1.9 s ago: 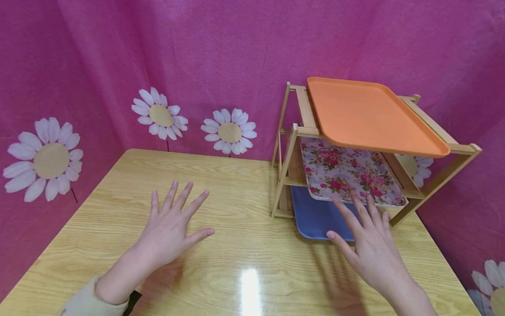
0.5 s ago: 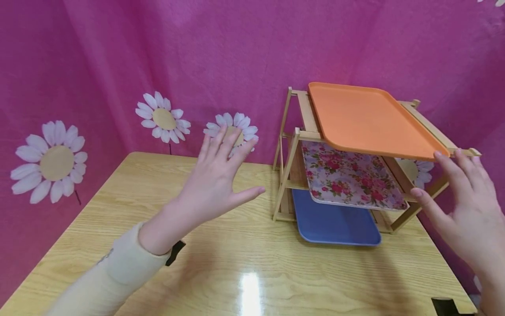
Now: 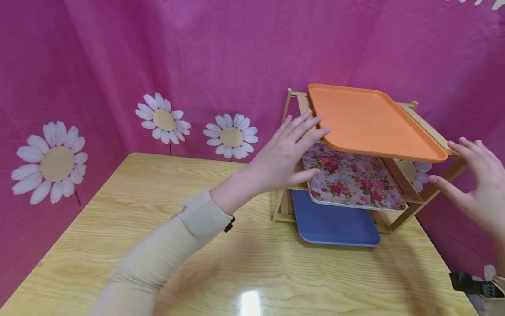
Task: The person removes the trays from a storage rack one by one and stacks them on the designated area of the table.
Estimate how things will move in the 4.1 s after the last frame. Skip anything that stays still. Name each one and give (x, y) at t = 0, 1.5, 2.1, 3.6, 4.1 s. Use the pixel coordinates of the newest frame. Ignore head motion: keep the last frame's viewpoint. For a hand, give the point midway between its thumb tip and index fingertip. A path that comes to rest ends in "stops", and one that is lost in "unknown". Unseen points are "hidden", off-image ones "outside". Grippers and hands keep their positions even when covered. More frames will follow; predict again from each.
orange tray: (365, 119) (339, 127) (319, 123) (313, 124) (295, 124)
left hand: (324, 151) (284, 138) (260, 127) (305, 155) (256, 136)
right hand: (432, 158) (420, 151) (395, 146) stops

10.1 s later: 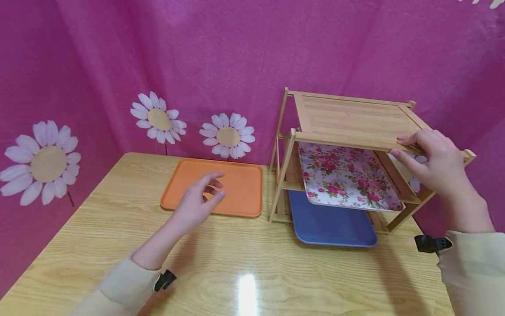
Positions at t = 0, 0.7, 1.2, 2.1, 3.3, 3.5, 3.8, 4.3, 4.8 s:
floral tray: (342, 173) (342, 173) (342, 173) (342, 174) (339, 192) (338, 195) (335, 197) (332, 203) (329, 218)
left hand: (230, 183) (289, 183) (313, 181) (320, 184) (302, 199) (301, 202) (300, 206) (289, 207) (279, 215)

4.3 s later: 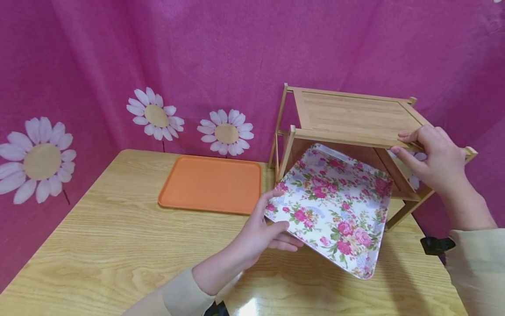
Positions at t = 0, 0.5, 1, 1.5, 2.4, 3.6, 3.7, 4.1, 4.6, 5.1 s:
floral tray: (331, 201) (329, 216) (311, 230) (292, 229) (238, 244) (201, 194) (204, 190) (208, 184) (211, 181) (212, 180)
left hand: (288, 205) (278, 213) (258, 207) (239, 197) (202, 205) (168, 172) (170, 170) (176, 167) (180, 167) (183, 172)

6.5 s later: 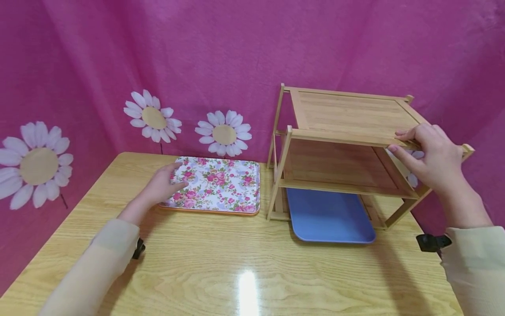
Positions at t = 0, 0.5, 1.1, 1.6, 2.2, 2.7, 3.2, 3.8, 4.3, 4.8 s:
blue tray: (327, 210) (327, 210) (327, 210) (327, 210) (327, 210) (327, 210) (326, 210) (329, 209) (328, 214) (327, 224)
left hand: (191, 172) (204, 172) (232, 187) (266, 213) (285, 217) (299, 219) (307, 220) (309, 219) (306, 224) (302, 234)

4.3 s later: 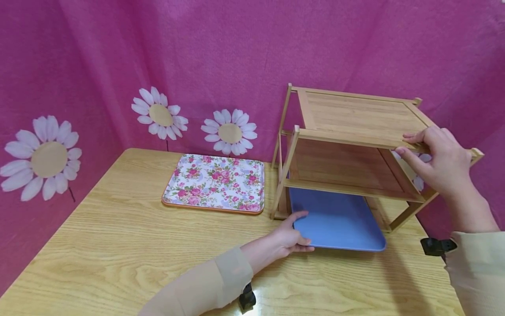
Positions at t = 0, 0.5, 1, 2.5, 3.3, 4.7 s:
blue tray: (333, 215) (331, 225) (325, 232) (306, 251) (287, 256) (239, 247)
left hand: (310, 225) (306, 235) (295, 241) (261, 238) (244, 218) (206, 210)

